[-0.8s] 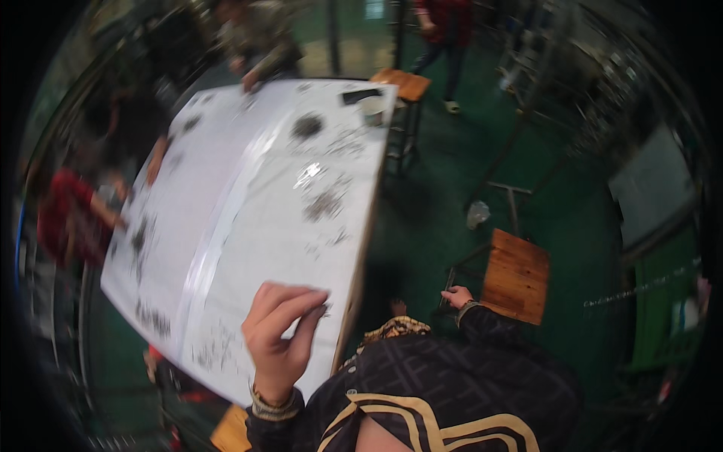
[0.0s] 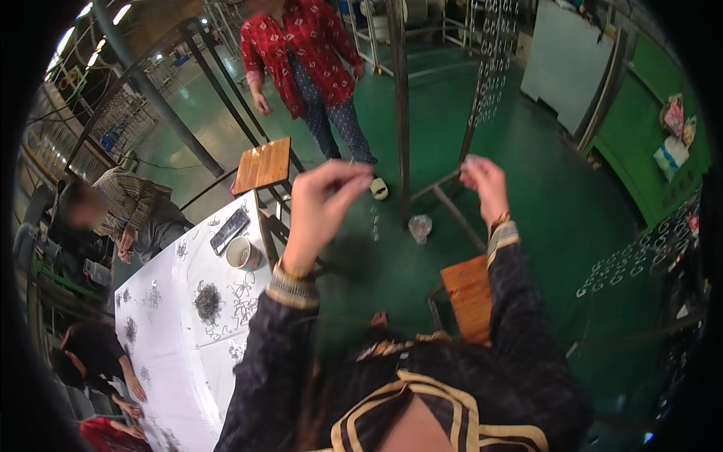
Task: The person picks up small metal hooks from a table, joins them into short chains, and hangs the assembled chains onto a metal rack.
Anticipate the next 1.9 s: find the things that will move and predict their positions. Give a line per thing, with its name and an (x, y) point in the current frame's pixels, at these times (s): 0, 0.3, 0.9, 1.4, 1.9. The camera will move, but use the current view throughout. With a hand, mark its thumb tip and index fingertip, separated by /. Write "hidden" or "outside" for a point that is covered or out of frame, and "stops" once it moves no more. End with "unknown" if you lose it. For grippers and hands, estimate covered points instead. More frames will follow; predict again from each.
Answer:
short chain of metal hooks: (374, 212) (400, 138) (466, 72) (460, 64) outside
short chain of metal hooks: (461, 181) (480, 140) (478, 77) (464, 57) (472, 49)
left hand: (363, 183)/(364, 174) (400, 109)/(402, 105) (467, 49)/(465, 47) (465, 46)/(462, 44) outside
right hand: (468, 164)/(465, 159) (481, 110)/(477, 106) (475, 32)/(469, 32) stops

